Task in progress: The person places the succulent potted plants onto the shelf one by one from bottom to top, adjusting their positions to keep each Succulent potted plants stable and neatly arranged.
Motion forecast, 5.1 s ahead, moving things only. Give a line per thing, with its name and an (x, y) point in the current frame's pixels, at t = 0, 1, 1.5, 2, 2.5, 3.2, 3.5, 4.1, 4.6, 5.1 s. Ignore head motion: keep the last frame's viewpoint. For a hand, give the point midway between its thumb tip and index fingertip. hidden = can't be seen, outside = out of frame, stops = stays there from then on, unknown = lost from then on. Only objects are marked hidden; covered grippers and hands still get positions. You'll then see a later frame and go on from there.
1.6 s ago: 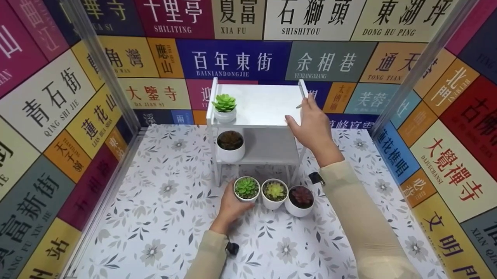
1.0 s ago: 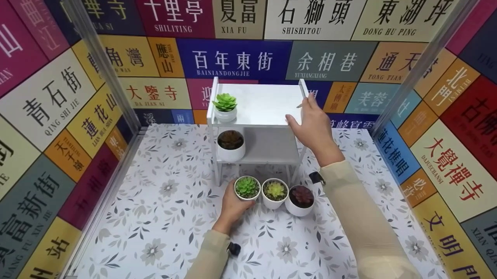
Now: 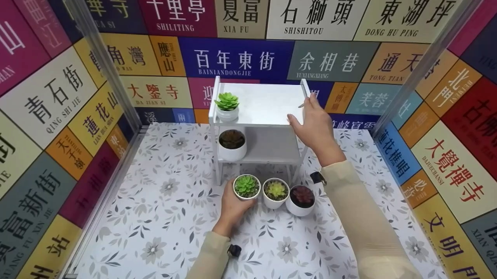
green succulent in tall white pot: (246, 188) (246, 183) (246, 173) (245, 164) (245, 156) (246, 147) (249, 142) (253, 129) (260, 123) (262, 116)
left hand: (251, 184) (252, 179) (252, 169) (251, 160) (252, 152) (251, 143) (254, 138) (258, 125) (263, 119) (267, 112)

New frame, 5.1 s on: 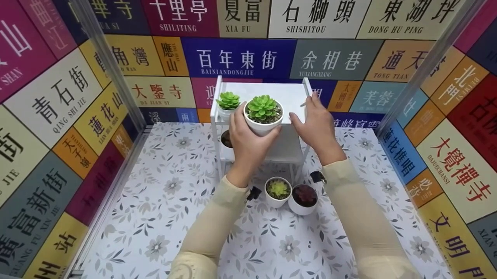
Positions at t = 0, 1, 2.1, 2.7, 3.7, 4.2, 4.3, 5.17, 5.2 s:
green succulent in tall white pot: (263, 115) (265, 107) (262, 104) (261, 103) (262, 98) stops
left hand: (268, 111) (269, 104) (266, 102) (262, 105) (258, 112) (263, 124) (264, 128) (270, 154) (269, 154)

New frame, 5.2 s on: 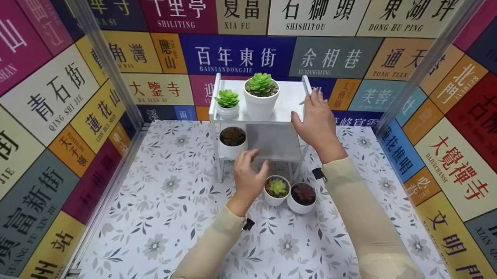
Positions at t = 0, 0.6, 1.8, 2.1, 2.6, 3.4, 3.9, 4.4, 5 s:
left hand: (269, 152) (273, 163) (272, 172) (274, 174) (277, 179) (277, 184) (281, 187) stops

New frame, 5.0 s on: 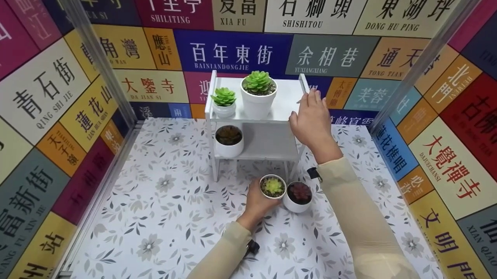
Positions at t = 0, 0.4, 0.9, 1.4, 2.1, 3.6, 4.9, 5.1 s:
yellow-green succulent in white pot: (272, 188) (272, 188) (272, 185) (271, 182) (268, 176) (259, 159) (260, 152) (259, 151)
left hand: (278, 185) (278, 185) (276, 181) (275, 179) (272, 173) (264, 156) (263, 148) (263, 148)

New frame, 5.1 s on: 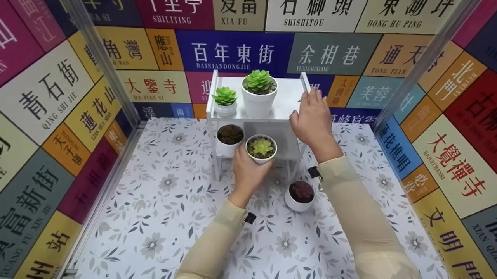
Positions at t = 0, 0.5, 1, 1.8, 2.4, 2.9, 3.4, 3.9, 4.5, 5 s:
yellow-green succulent in white pot: (261, 150) (261, 148) (260, 147) (261, 147) (260, 145) (259, 144) (259, 141) stops
left hand: (264, 147) (263, 145) (263, 145) (262, 149) (261, 149) (260, 148) (259, 147) (260, 149) (262, 157) (269, 166)

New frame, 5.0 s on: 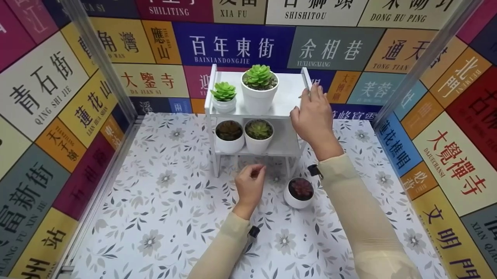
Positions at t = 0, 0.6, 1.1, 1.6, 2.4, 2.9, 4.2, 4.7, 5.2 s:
left hand: (269, 163) (274, 172) (275, 175) (281, 180) (293, 184) (301, 187) stops

